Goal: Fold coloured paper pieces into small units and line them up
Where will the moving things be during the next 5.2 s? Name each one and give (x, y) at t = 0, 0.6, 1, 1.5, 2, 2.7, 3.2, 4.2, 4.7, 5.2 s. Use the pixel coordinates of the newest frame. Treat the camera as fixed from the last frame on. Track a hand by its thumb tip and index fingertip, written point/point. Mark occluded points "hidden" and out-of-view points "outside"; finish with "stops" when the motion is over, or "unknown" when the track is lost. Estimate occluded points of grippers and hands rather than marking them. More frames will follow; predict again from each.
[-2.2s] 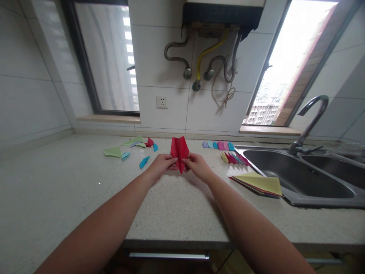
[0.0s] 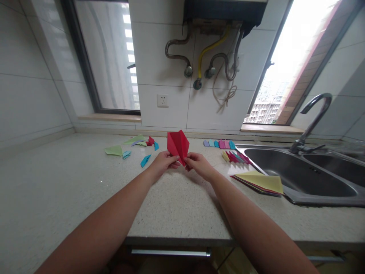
large red paper plane: (179, 145) (178, 143) (177, 144) (175, 144) (175, 145) (183, 145) (181, 148) (187, 152) (192, 147) (197, 147)
right hand: (184, 159)/(184, 162) (185, 157)/(187, 161) (183, 158)/(184, 162) (185, 157)/(184, 158) (193, 150)/(192, 149) (195, 149)/(195, 143) (194, 150)/(192, 148) (198, 146)/(196, 148) (203, 143)/(201, 145) (206, 142)/(203, 143)

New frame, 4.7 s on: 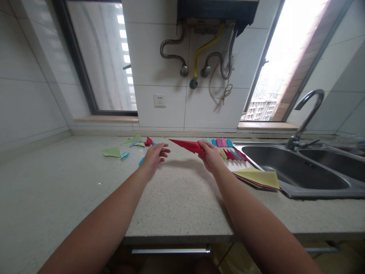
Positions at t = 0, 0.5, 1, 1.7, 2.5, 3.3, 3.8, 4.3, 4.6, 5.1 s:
large red paper plane: (189, 146) (194, 146) (198, 155) (186, 151) (180, 151) (180, 150) (179, 150) (179, 154) (180, 158) (179, 161)
left hand: (165, 144)/(167, 145) (167, 146)/(169, 148) (170, 148)/(172, 151) (169, 147)/(173, 147) (171, 150)/(170, 147) (173, 153)/(170, 146) (172, 152)/(170, 145) (176, 155)/(175, 148) (177, 156)/(175, 148) (177, 156)/(175, 154)
right hand: (200, 141)/(198, 143) (202, 141)/(200, 141) (202, 144)/(199, 147) (197, 143)/(196, 144) (190, 150)/(189, 147) (192, 148)/(190, 149) (191, 150)/(189, 148) (184, 156)/(181, 155) (183, 156)/(181, 157) (181, 157)/(180, 160)

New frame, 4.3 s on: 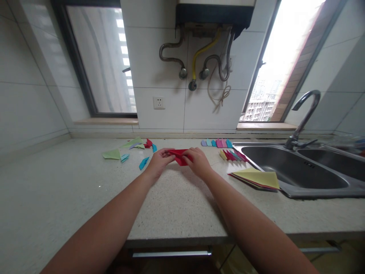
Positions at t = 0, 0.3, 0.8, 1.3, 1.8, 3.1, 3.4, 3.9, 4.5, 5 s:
left hand: (176, 156)/(175, 150) (177, 157)/(175, 150) (178, 158)/(176, 155) (180, 161)/(181, 161) (179, 156)/(178, 158) (173, 150)/(172, 150) (168, 147)/(168, 147) (168, 147)/(167, 145) (170, 149)/(168, 145) (171, 151)/(172, 147)
right hand: (184, 157)/(182, 156) (183, 157)/(181, 158) (181, 159)/(180, 161) (184, 156)/(183, 159) (184, 156)/(183, 156) (183, 157)/(181, 156) (185, 154)/(183, 156) (188, 152)/(187, 154) (191, 149)/(189, 151) (192, 148)/(190, 151)

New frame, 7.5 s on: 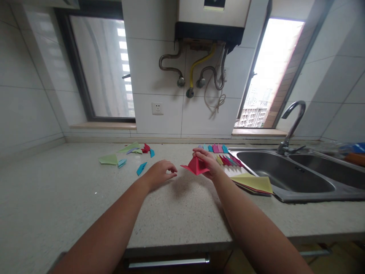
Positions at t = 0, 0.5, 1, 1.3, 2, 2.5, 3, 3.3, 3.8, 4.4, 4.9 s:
large red paper plane: (196, 166) (192, 168) (191, 166) (187, 162) (185, 159) (182, 157) (181, 156) (181, 156) (185, 152) (200, 153) (194, 150)
left hand: (177, 175)/(177, 174) (177, 177)/(177, 176) (177, 176)/(177, 177) (175, 171)/(175, 171) (174, 163)/(173, 160) (172, 160)/(171, 158) (170, 159)/(170, 157) (170, 159)/(171, 159) (172, 159)/(171, 152) (174, 164)/(176, 165) (174, 167)/(176, 168)
right hand: (197, 153)/(195, 151) (195, 154)/(193, 152) (194, 154)/(193, 152) (194, 153)/(193, 153) (195, 152)/(194, 151) (192, 154)/(192, 151) (193, 153)/(192, 152) (192, 154)/(190, 154) (197, 150)/(197, 151) (208, 147)/(207, 150) (204, 148)/(203, 149)

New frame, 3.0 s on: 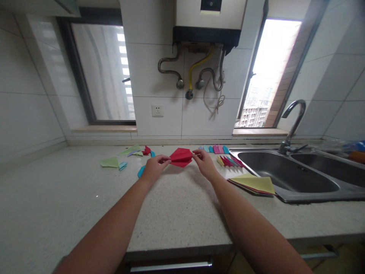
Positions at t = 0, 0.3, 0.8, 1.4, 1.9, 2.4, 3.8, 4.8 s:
large red paper plane: (181, 158) (181, 157) (185, 153) (200, 154) (194, 151) (182, 153) (183, 163) (190, 170)
left hand: (170, 161)/(171, 159) (170, 161)/(171, 160) (172, 161)/(171, 154) (174, 166)/(176, 167) (174, 169)/(177, 170) (170, 164)/(172, 164) (167, 156)/(166, 153) (167, 162)/(169, 162)
right hand: (193, 154)/(193, 153) (192, 155)/(190, 155) (197, 151)/(197, 152) (208, 148)/(207, 151) (204, 149)/(202, 150) (194, 155)/(194, 151) (191, 160)/(192, 165) (192, 160)/(191, 163)

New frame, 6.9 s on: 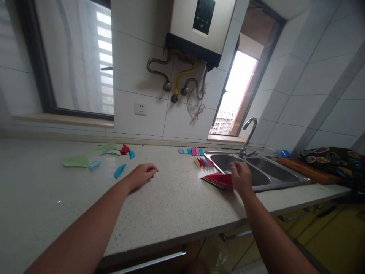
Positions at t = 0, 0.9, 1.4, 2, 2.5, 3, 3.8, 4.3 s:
light green paper plane: (77, 161) (77, 161) (77, 161) (77, 161) (77, 161) (77, 161) (87, 163) (121, 145)
left hand: (158, 171)/(158, 173) (155, 170)/(156, 172) (156, 172)/(158, 174) (157, 172)/(159, 174) (129, 148)/(131, 146) (71, 160)/(79, 154) (84, 159)/(84, 160) (117, 142)/(117, 142)
right hand: (232, 165)/(230, 166) (157, 175)/(156, 176) stops

